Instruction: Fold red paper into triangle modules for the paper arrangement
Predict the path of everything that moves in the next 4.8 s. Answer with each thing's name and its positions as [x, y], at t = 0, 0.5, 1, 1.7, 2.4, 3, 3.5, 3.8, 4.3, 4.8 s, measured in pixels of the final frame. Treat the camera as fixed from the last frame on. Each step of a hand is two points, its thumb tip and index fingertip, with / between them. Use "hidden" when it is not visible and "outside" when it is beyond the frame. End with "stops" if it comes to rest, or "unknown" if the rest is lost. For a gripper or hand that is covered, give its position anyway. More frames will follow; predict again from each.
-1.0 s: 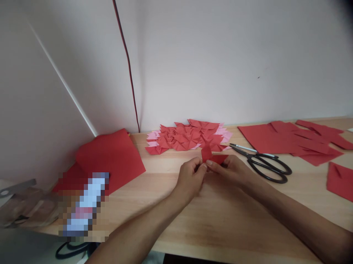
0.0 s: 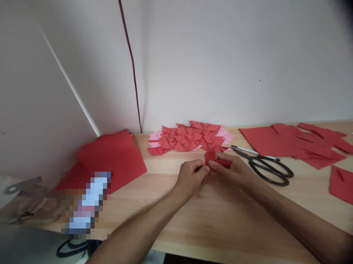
folded red paper piece: [212, 159] [215, 160] [218, 165] [211, 153] [208, 152] [208, 152] [203, 150] stops
left hand: [208, 168]/[208, 176] [210, 171]/[206, 181] [215, 170]/[210, 179] [209, 162]/[212, 172] [212, 162]/[211, 164] [211, 160]/[209, 163] [206, 157]/[201, 158] [208, 159]/[206, 160] [207, 158]/[202, 162] [206, 159]/[202, 164]
right hand: [209, 162]/[210, 169] [209, 161]/[210, 169] [214, 154]/[216, 168] [215, 155]/[219, 162] [212, 158]/[213, 162] [211, 158]/[209, 162] [216, 156]/[211, 145] [217, 158]/[212, 156] [213, 160]/[213, 160] [212, 160]/[212, 157]

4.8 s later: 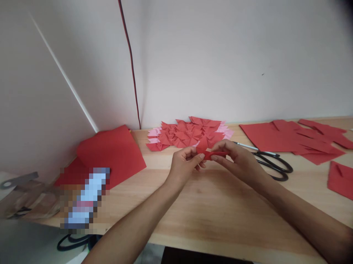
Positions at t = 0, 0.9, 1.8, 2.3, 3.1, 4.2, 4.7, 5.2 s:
folded red paper piece: [204, 148] [207, 149] [212, 155] [210, 154] [210, 154] [208, 150] [210, 145] [211, 145]
left hand: [207, 154]/[202, 159] [203, 152]/[198, 151] [205, 154]/[201, 149] [206, 153]/[203, 152] [205, 155]/[204, 153] [205, 156]/[205, 156] [205, 155]/[204, 156] [208, 154]/[199, 150]
right hand: [212, 156]/[212, 153] [213, 155]/[212, 155] [214, 153]/[205, 151] [211, 157]/[206, 152] [212, 156]/[207, 154] [211, 155]/[209, 156] [211, 152]/[214, 156] [211, 151]/[214, 156]

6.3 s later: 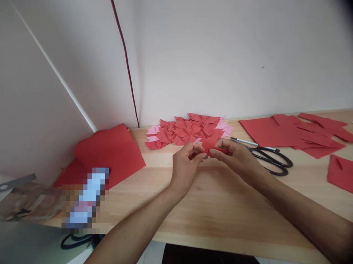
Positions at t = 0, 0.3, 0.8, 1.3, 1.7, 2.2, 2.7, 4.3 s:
right hand: [210, 150]/[214, 155] [210, 149]/[214, 149] [210, 152]/[209, 152] [207, 153]/[207, 156] [209, 151]/[210, 156] [208, 152]/[208, 155] stops

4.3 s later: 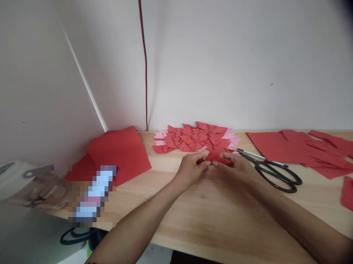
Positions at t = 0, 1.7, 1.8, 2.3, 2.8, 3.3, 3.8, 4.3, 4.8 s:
left hand: [211, 163]/[209, 167] [214, 163]/[211, 169] [216, 164]/[212, 171] [214, 163]/[212, 171] [205, 162]/[206, 148] [212, 161]/[211, 162] [217, 165]/[216, 160] [213, 160]/[212, 160] [212, 159]/[210, 159]
right hand: [212, 164]/[212, 163] [214, 158]/[216, 167] [214, 159]/[215, 167] [213, 159]/[215, 168] [216, 157]/[217, 166] [214, 159]/[216, 169] [213, 160]/[212, 165] [213, 161]/[211, 166] [213, 163]/[212, 170]

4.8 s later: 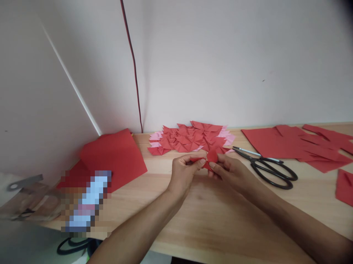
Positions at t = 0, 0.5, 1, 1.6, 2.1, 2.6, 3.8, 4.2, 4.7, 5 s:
right hand: [209, 163]/[208, 170] [207, 164]/[207, 173] [204, 166]/[205, 171] [205, 166]/[206, 175] [206, 163]/[208, 173] [204, 165]/[205, 172] [205, 166]/[205, 172] [206, 166]/[199, 166] [205, 167]/[203, 172] [208, 161]/[213, 170]

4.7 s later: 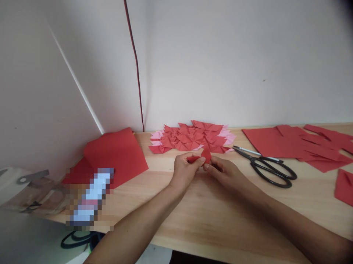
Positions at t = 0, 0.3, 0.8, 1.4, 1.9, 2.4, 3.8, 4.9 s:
folded red paper piece: [205, 155] [208, 152] [214, 156] [214, 168] [205, 156] [203, 156] [208, 157] [211, 158]
left hand: [208, 157]/[205, 162] [205, 153]/[204, 158] [210, 158]/[212, 157] [219, 167]/[220, 166] [210, 158]/[206, 162] [208, 158]/[205, 162] [209, 161]/[207, 159] [217, 167]/[211, 173]
right hand: [205, 165]/[203, 169] [208, 159]/[213, 168] [213, 160]/[210, 163] [216, 165]/[212, 166] [208, 164]/[203, 166] [206, 165]/[201, 166] [208, 161]/[210, 164] [212, 159]/[216, 168]

